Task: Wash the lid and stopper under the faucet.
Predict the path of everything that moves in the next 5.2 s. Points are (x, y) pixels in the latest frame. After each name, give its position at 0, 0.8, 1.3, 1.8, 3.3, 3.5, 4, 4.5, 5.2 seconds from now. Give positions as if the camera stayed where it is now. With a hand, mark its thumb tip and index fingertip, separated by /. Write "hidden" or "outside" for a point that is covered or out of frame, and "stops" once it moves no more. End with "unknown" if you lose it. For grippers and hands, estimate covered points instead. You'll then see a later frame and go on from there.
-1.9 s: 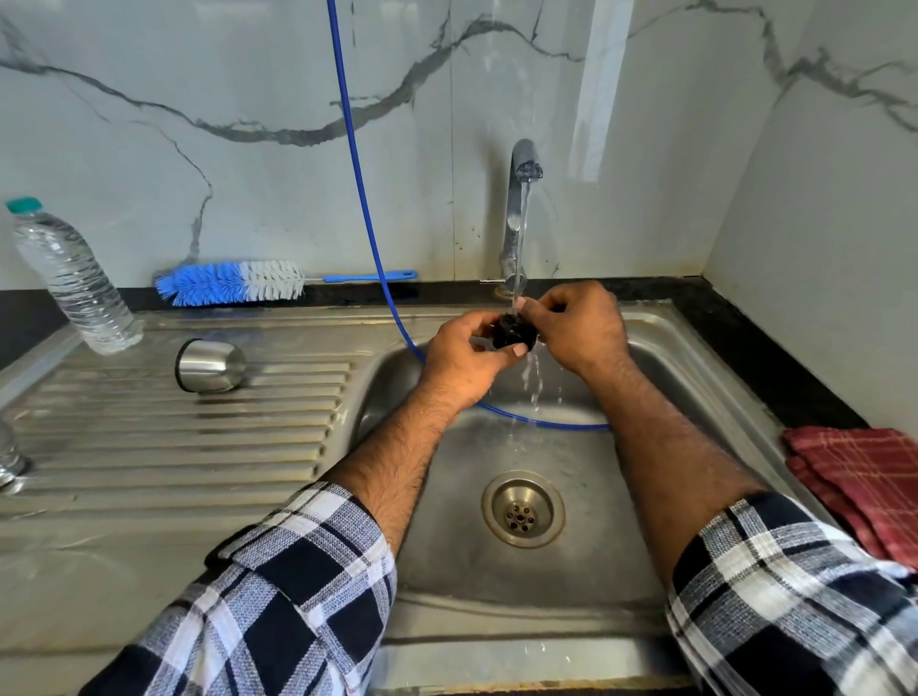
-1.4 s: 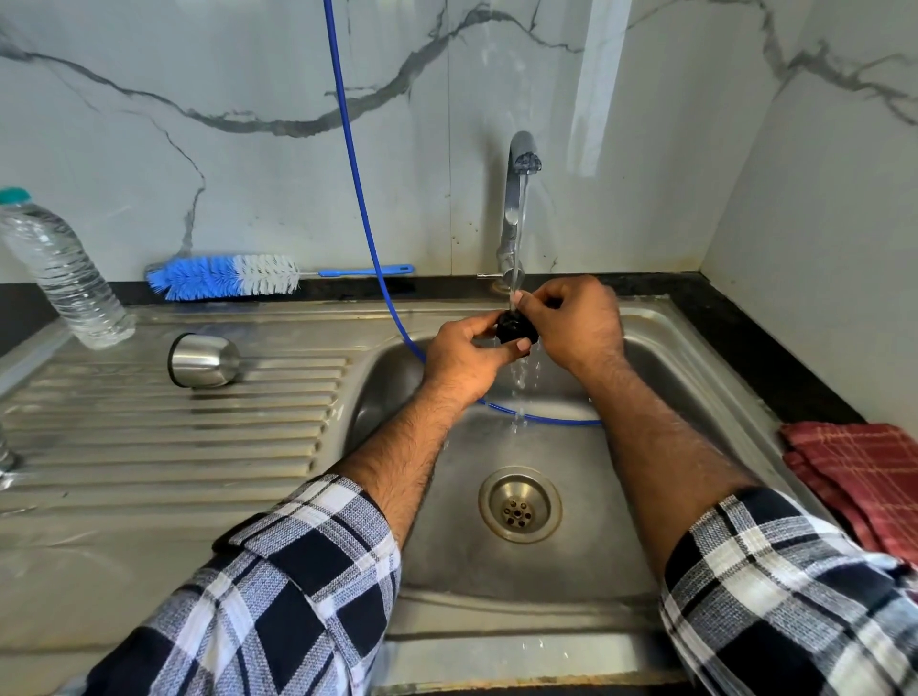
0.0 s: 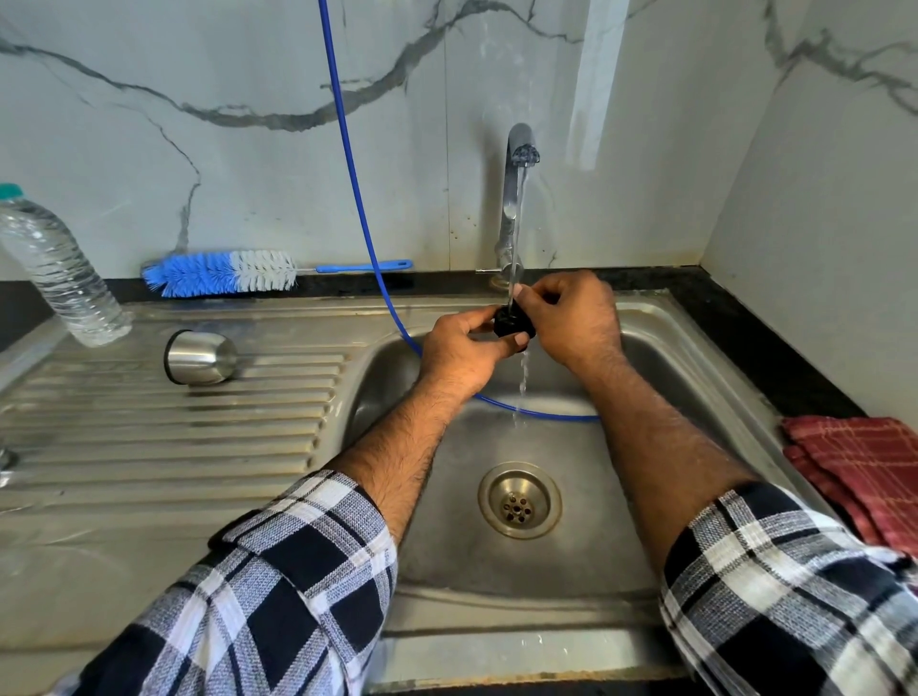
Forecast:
black thermos stopper: (512, 321) (511, 321) (530, 317) (527, 321) (510, 331) stops
left hand: (526, 334)/(504, 308) (520, 339)/(486, 304) (523, 343)/(487, 311) (525, 343)/(489, 308) (506, 323)/(504, 321) (507, 335)/(501, 321) (502, 332)/(499, 317) (500, 352)/(487, 307) (457, 368)/(442, 347)
right hand: (519, 283)/(522, 300) (541, 312)/(536, 319) (562, 312)/(557, 316) (563, 312)/(555, 316) (521, 300)/(516, 301) (512, 307)/(512, 305) (514, 293)/(498, 306) (505, 330)/(502, 314) (521, 361)/(492, 306)

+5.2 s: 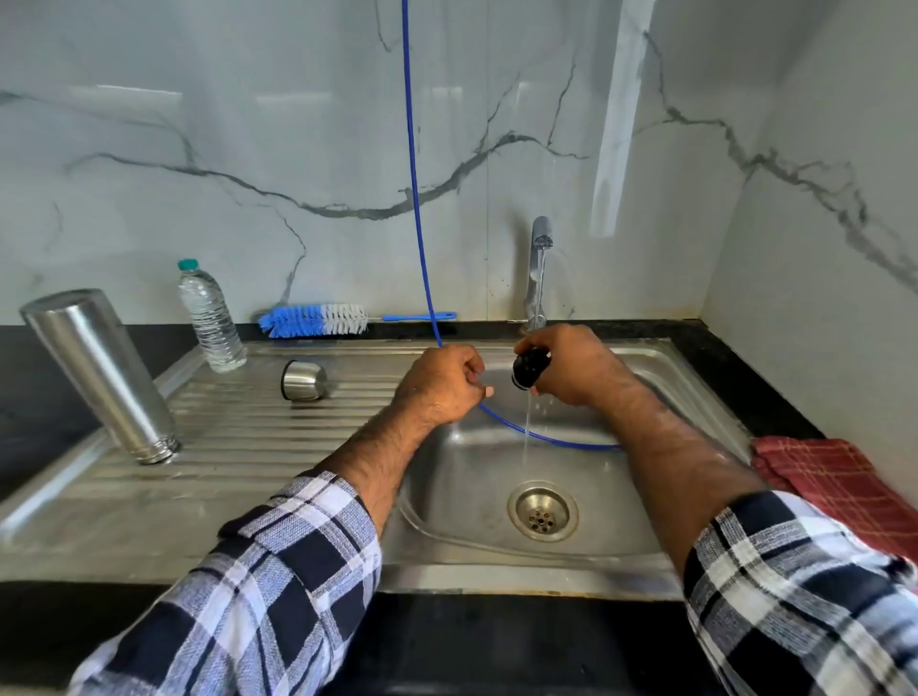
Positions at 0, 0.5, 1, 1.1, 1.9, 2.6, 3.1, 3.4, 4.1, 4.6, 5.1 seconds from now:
black thermos stopper: (531, 366) (515, 302) (513, 330) (512, 295) (424, 371) (245, 408) (256, 409) stops
steel thermos cup lid: (303, 380) (303, 380) (303, 380) (303, 380) (303, 380) (303, 380) (300, 381) (305, 379) (525, 357) (531, 358) (537, 349)
left hand: (493, 391)/(482, 375) (476, 321)/(463, 307) (465, 363)/(457, 352) (461, 313)/(450, 302) (356, 366)/(352, 370) (208, 427)/(205, 426) (226, 411)/(224, 404) (236, 390)/(236, 386) (501, 335)/(499, 355) (522, 332)/(531, 371) (530, 324)/(539, 361)
right hand: (540, 386)/(519, 346) (527, 325)/(502, 282) (518, 357)/(503, 313) (518, 320)/(506, 274) (422, 396)/(424, 362) (238, 432)/(256, 396) (290, 390)/(293, 366) (289, 398)/(305, 361) (532, 339)/(524, 349) (553, 330)/(537, 356) (547, 325)/(540, 345)

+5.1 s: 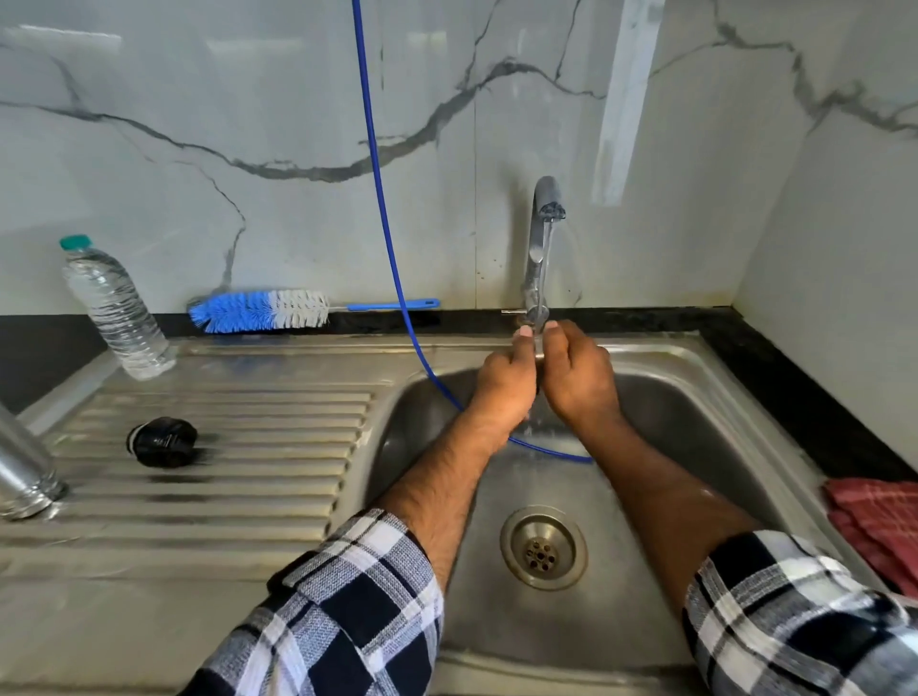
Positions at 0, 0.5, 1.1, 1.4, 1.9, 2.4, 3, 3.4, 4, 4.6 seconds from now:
steel thermos cup lid: (538, 349) (516, 365) (544, 358) (508, 361) (546, 352) (519, 358) (547, 353) (520, 353) (502, 339) (539, 357)
left hand: (530, 321)/(541, 366) (512, 349)/(522, 371) (546, 346)/(534, 344) (512, 345)/(516, 365) (553, 358)/(536, 339) (519, 331)/(521, 368) (530, 323)/(517, 355) (518, 325)/(522, 365) (482, 316)/(498, 351) (542, 356)/(531, 346)
right hand: (553, 322)/(543, 346) (510, 349)/(509, 340) (553, 328)/(537, 353) (503, 348)/(503, 330) (558, 319)/(545, 351) (509, 350)/(515, 326) (560, 302)/(517, 360) (516, 330)/(523, 323) (528, 309)/(534, 319) (546, 325)/(526, 356)

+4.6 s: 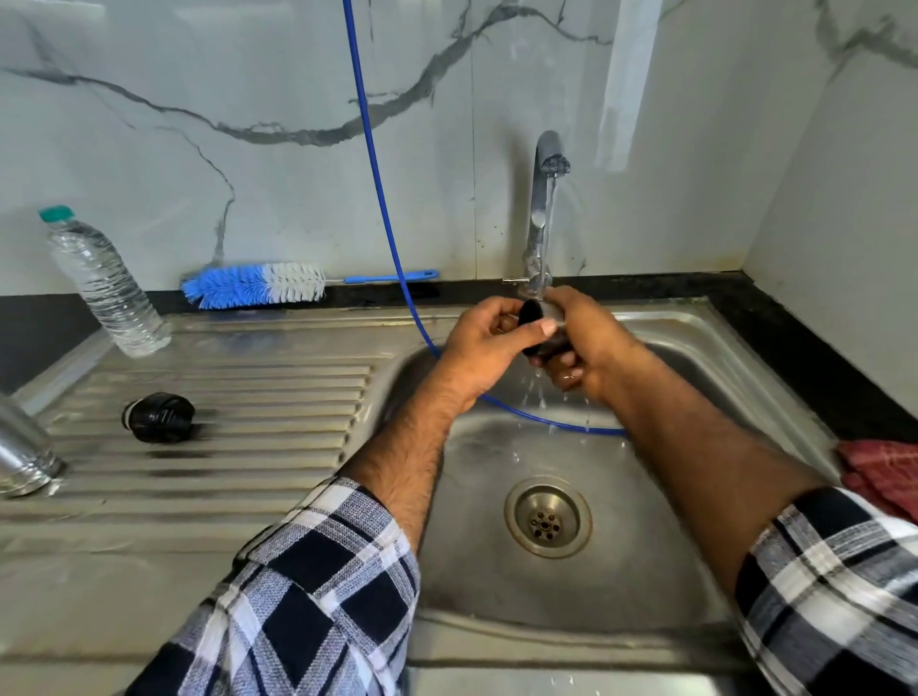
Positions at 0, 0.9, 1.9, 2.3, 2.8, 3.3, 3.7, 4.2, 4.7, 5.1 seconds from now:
steel thermos cup lid: (542, 326) (533, 326) (533, 298) (511, 303) (506, 308) (525, 325) (520, 318) (514, 314) (517, 323) (511, 329)
left hand: (546, 323)/(534, 313) (510, 320)/(530, 320) (511, 302)/(524, 319) (511, 305)/(515, 287) (482, 292)/(509, 312) (496, 313)/(536, 331) (491, 304)/(527, 324) (488, 300)/(512, 312) (498, 296)/(524, 334) (492, 315)/(511, 338)
right hand: (549, 291)/(529, 324) (535, 282)/(544, 312) (529, 323)/(532, 306) (534, 317)/(515, 303) (532, 355)/(510, 301) (540, 366)/(515, 316) (537, 360)/(511, 297) (536, 349)/(520, 337) (530, 331)/(525, 334) (510, 352)/(515, 362)

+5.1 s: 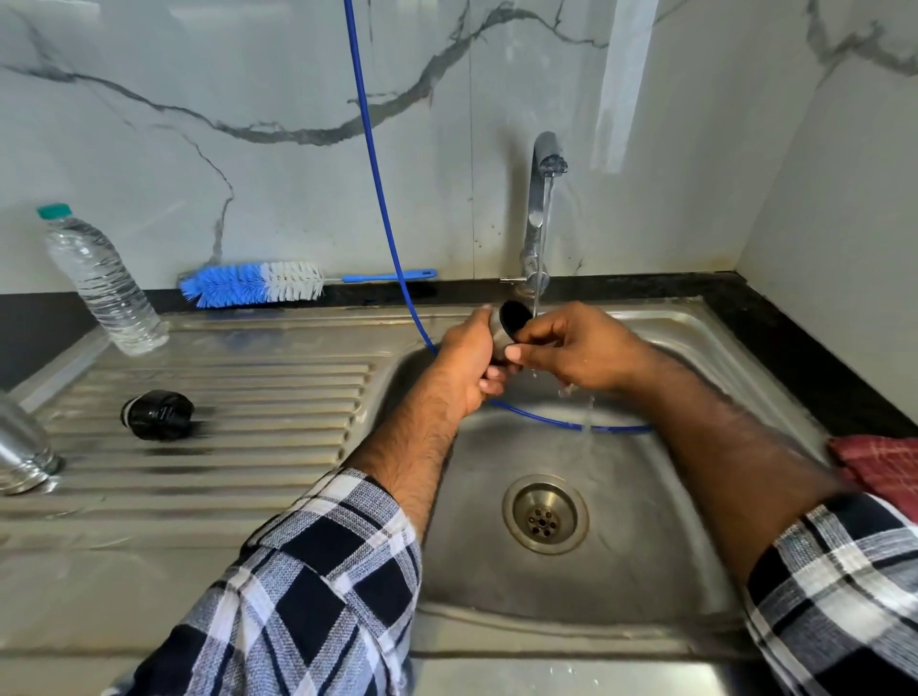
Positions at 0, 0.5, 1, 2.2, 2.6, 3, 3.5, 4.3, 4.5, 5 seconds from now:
steel thermos cup lid: (509, 327) (531, 325) (514, 335) (529, 373) (553, 359) (548, 365) (548, 364) (562, 304) (561, 343) (564, 343)
left hand: (490, 314)/(509, 336) (484, 315)/(510, 345) (450, 313)/(460, 331) (501, 347)/(490, 357) (492, 356)/(481, 360) (498, 354)/(486, 358) (500, 352)/(489, 359) (483, 332)/(477, 335) (492, 345)/(487, 351) (489, 296)/(504, 275)
right hand: (509, 350)/(514, 360) (508, 343)/(529, 307) (529, 301)/(500, 335) (525, 402)/(529, 341) (539, 393)/(551, 325) (530, 388)/(548, 333) (531, 381)/(554, 328) (534, 335)/(570, 285) (540, 362)/(568, 315) (543, 357)/(573, 316)

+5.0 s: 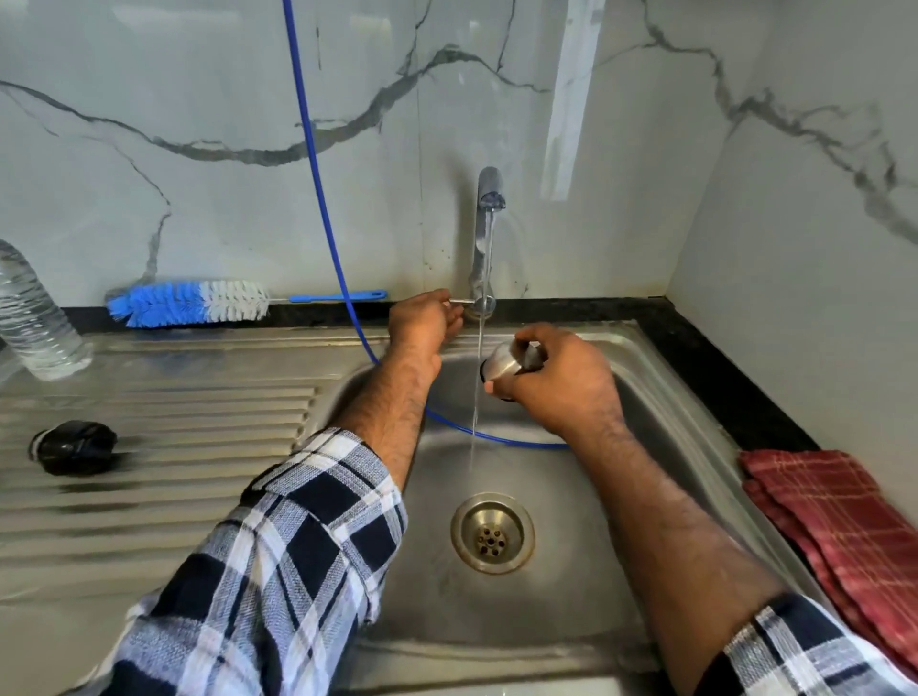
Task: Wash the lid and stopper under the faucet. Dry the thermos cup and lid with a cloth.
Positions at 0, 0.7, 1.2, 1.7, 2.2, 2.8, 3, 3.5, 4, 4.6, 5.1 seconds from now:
steel thermos cup lid: (506, 367) (479, 379) (439, 247) (404, 301) (336, 349) (193, 371) (187, 369) (177, 378) stops
red checked cloth: (839, 534) (839, 534) (839, 534) (839, 534) (839, 534) (839, 534) (839, 534) (839, 534) (839, 534) (865, 592) (917, 549)
chrome faucet handle: (465, 301) (483, 299) stops
left hand: (438, 319)/(453, 299) (426, 374)/(431, 369) (313, 262)/(319, 262) (259, 303)/(265, 301) (233, 409)/(242, 415) (81, 328)/(68, 341) (86, 329)/(74, 341) (94, 324)/(82, 335) (264, 342)/(245, 363) (739, 464)/(720, 484) (777, 520)/(770, 506)
right hand: (487, 381)/(516, 341) (463, 401)/(483, 352) (408, 284)/(450, 218) (379, 333)/(412, 276) (302, 399)/(340, 360) (154, 410)/(195, 356) (152, 399)/(195, 348) (140, 425)/(176, 344) (298, 413)/(320, 356) (790, 490)/(829, 464) (874, 424)/(849, 434)

